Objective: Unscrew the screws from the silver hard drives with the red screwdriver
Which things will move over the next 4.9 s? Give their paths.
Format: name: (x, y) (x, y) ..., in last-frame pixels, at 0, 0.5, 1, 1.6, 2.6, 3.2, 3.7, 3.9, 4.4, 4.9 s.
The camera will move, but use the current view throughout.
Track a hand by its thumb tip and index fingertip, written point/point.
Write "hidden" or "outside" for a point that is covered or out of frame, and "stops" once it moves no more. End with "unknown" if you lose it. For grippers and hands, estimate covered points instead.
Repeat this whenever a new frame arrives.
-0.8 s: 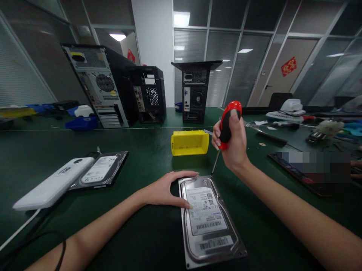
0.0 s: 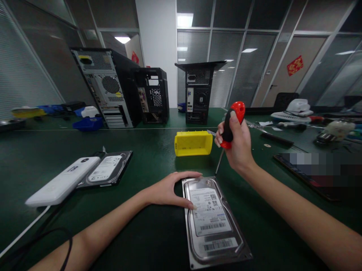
right hand: (232, 114)/(228, 121) (220, 119)/(227, 124) (218, 121)/(222, 123) (217, 123)/(223, 123) (224, 117)/(224, 122) (219, 121)/(227, 122) (220, 122)/(227, 119) (218, 123)/(227, 122) (217, 122)/(227, 121) (215, 124)/(224, 122)

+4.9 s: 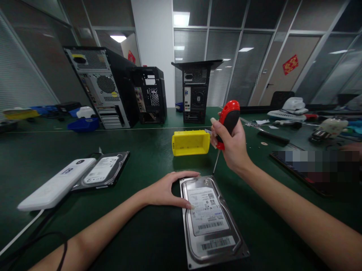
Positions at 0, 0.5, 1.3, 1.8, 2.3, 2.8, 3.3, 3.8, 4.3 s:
right hand: (211, 123)/(221, 121) (211, 123)/(208, 118) (218, 115)/(213, 119) (231, 107)/(217, 113) (230, 108)/(221, 111) (219, 113)/(224, 112) (222, 112)/(223, 113) (236, 106)/(213, 114) (228, 109)/(218, 117)

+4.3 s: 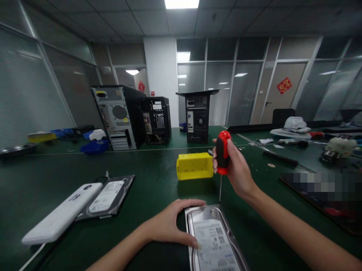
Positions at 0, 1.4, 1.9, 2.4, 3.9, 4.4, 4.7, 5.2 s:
red and black screwdriver: (222, 162) (227, 161) (223, 159) (227, 158) (225, 152) stops
right hand: (226, 140)/(218, 146) (216, 145)/(219, 144) (221, 143)/(215, 141) (224, 139)/(222, 143) (231, 133)/(216, 139) (232, 133)/(216, 140) (224, 138)/(221, 146) (227, 138)/(220, 148)

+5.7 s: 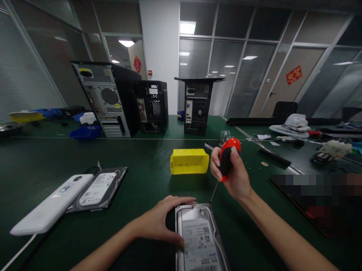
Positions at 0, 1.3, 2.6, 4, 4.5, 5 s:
red and black screwdriver: (225, 167) (223, 166) (217, 165) (219, 166) (220, 168) (221, 169)
right hand: (232, 148)/(219, 163) (240, 145)/(215, 151) (218, 153)/(211, 148) (228, 146)/(214, 144) (230, 150)/(223, 140) (212, 157)/(223, 146)

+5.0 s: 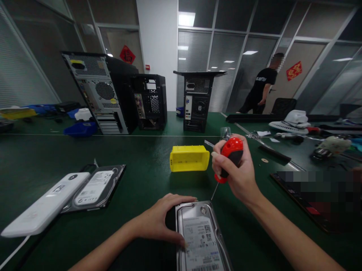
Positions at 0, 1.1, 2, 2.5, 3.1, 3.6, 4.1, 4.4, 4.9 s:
right hand: (216, 154)/(227, 142) (224, 148)/(221, 143) (235, 142)/(229, 140) (234, 142)/(223, 137) (236, 141)/(220, 141) (234, 143)/(220, 143) (231, 144)/(218, 145) (224, 146)/(222, 150) (228, 147)/(222, 151)

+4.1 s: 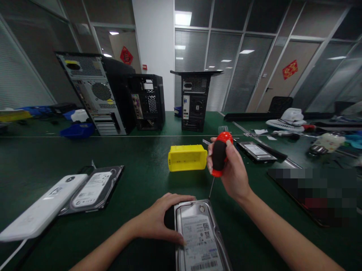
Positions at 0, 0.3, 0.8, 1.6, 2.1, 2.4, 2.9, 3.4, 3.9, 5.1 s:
right hand: (226, 143)/(214, 144) (220, 145)/(218, 149) (224, 146)/(218, 150) (237, 140)/(213, 143) (218, 147)/(220, 152) (229, 144)/(216, 142) (230, 143)/(216, 144) (230, 143)/(214, 146) (234, 144)/(217, 149) (240, 143)/(217, 146)

